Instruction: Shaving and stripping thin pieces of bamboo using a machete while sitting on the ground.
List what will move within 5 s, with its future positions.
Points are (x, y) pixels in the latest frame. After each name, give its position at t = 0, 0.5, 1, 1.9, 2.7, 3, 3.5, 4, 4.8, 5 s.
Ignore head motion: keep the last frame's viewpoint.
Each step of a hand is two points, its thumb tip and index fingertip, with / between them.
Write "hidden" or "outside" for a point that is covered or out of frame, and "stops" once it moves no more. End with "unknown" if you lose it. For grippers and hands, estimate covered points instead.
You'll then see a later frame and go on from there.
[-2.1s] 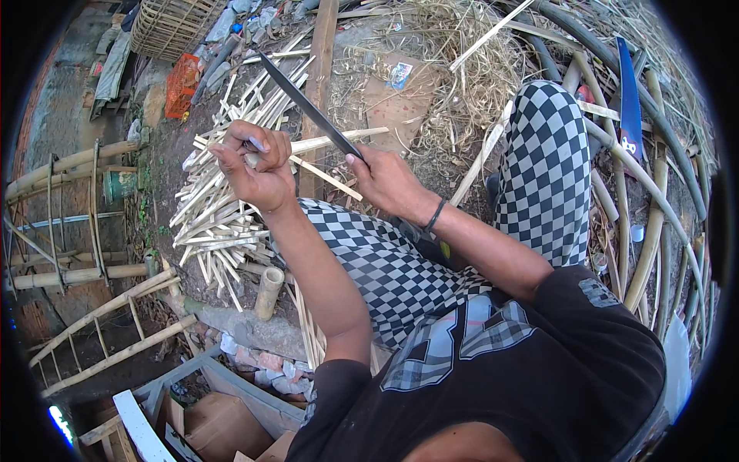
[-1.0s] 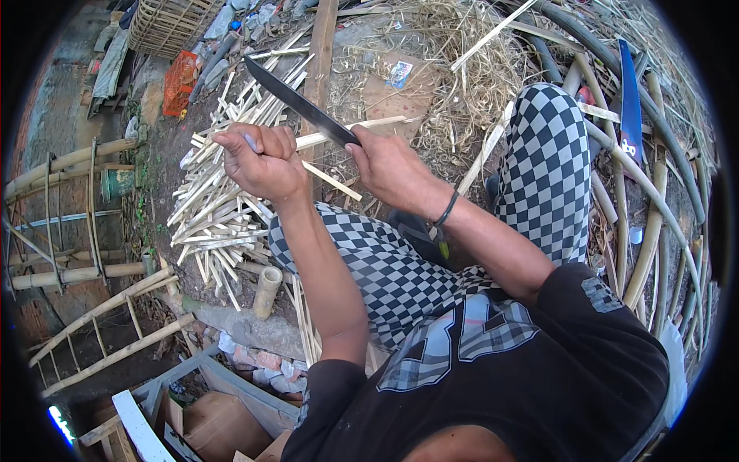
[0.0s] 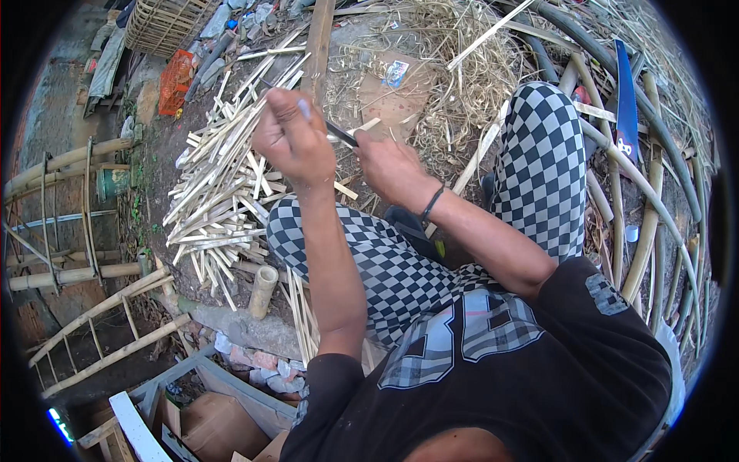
long dark machete: (335, 131) (329, 126) (323, 117) (332, 100) (340, 108) (338, 133) (342, 130) (363, 135) (305, 134) (306, 142)
thin bamboo strip: (336, 136) (328, 136) (316, 140) (305, 145) (306, 146) (308, 149) (312, 152) (307, 155) (305, 150) (313, 148)
left hand: (253, 100)/(294, 118) (238, 105)/(281, 124) (234, 111)/(271, 132) (208, 130)/(248, 146) (213, 127)/(251, 143) unknown
right hand: (359, 137)/(366, 133) (359, 127)/(363, 122) (351, 142)/(355, 138) (359, 127)/(364, 127) (364, 135)/(367, 128) (359, 145)/(362, 137) (367, 153)/(370, 145) (378, 154)/(383, 152) (349, 171)/(352, 160) (343, 177)/(346, 164)

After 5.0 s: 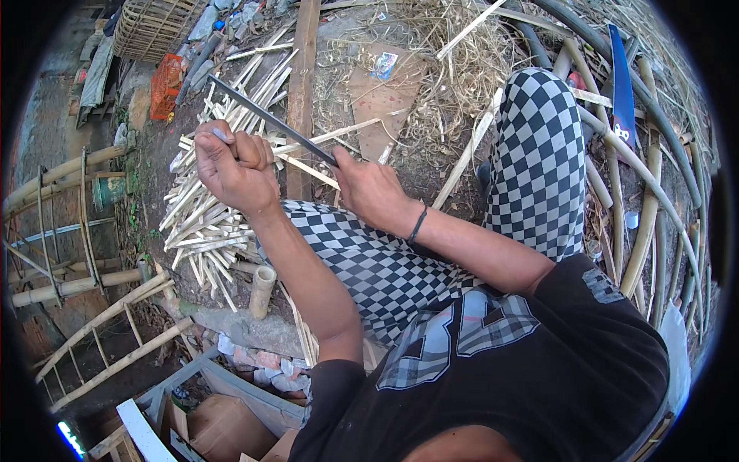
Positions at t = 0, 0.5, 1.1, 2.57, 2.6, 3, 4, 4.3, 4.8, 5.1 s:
long dark machete: (296, 137) (316, 130) (291, 137) (353, 117) (343, 115) (269, 127) (306, 130) (368, 119) (372, 125) (325, 119)
thin bamboo strip: (300, 144) (300, 150) (287, 152) (286, 145) (286, 146) (299, 142) (290, 151) (296, 143) (294, 140) (288, 143)
left hand: (194, 139)/(227, 132) (190, 146)/(220, 143) (172, 159)/(201, 156) (174, 160)/(205, 155) (175, 160)/(205, 155) (189, 147)/(218, 143) (178, 169)/(197, 162) (179, 159)/(200, 154) stops
right hand: (335, 172)/(338, 159) (359, 167)/(354, 149) (343, 167)/(341, 157) (375, 148)/(378, 139) (369, 148)/(372, 139) (329, 168)/(328, 154) (346, 161)/(337, 146) (381, 141)/(375, 130) (381, 149)/(378, 136) (361, 147)/(360, 139)

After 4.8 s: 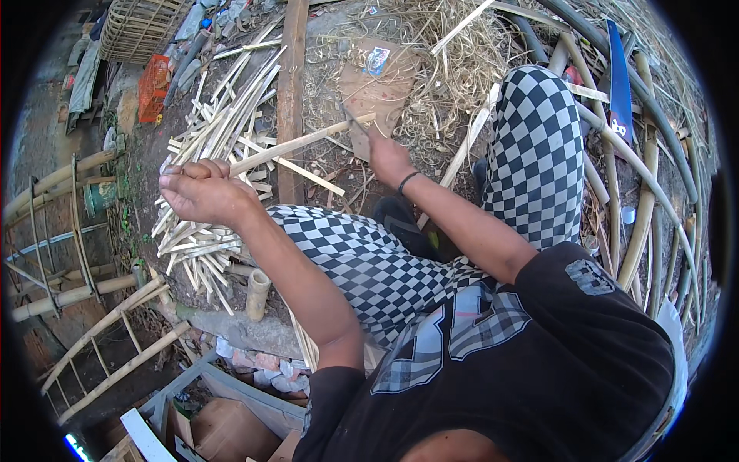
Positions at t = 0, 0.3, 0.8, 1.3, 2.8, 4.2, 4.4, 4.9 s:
long dark machete: (359, 126) (311, 122) (365, 128) (314, 132) (272, 157) (326, 131) (296, 144) (369, 124)
thin bamboo strip: (279, 149) (274, 152) (277, 157) (276, 161) (274, 166) (272, 165) (273, 159) (276, 158)
left hand: (161, 174)/(182, 169) (159, 173)/(180, 168) (157, 170)/(184, 170) (155, 178)/(185, 177) (155, 185)/(183, 187) (155, 183)/(181, 181) (155, 180)/(179, 180) (156, 177)/(179, 174)
right hand: (370, 150)/(366, 136) (349, 149)/(348, 141) (384, 154)/(381, 146) (349, 169)/(345, 154) (334, 176)/(323, 164) (363, 160)/(359, 153) (342, 169)/(336, 156) (377, 149)/(372, 139)

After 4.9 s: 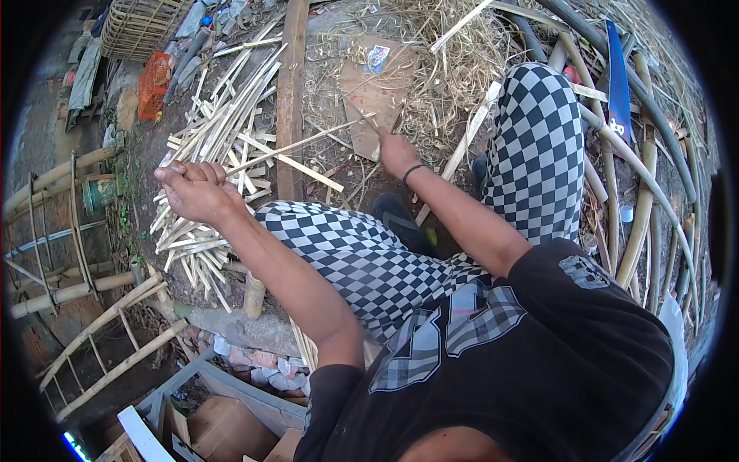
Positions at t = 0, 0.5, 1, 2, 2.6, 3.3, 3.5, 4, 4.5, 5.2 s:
long dark machete: (369, 120) (385, 126) (329, 128) (378, 127) (278, 111) (337, 119) (264, 131) (258, 135) (294, 129) (367, 136)
thin bamboo strip: (277, 151) (276, 150) (276, 149) (271, 149) (273, 132) (276, 136) (268, 136) (261, 140) stops
left hand: (157, 168)/(181, 165) (158, 171)/(184, 169) (159, 178)/(186, 173) (162, 175)/(183, 166) (184, 145)/(210, 137) (170, 159)/(196, 158) (166, 162)/(190, 160) (159, 169)/(183, 165) (158, 177)/(181, 174) (161, 178)/(182, 178)
right hand: (378, 145)/(373, 135) (398, 148)/(397, 139) (348, 153)/(344, 139) (394, 151)/(396, 145) (326, 147)/(330, 140) (361, 150)/(355, 136) (317, 161)/(313, 150) (312, 160)/(310, 149) (354, 156)/(344, 144) (364, 141)/(365, 153)

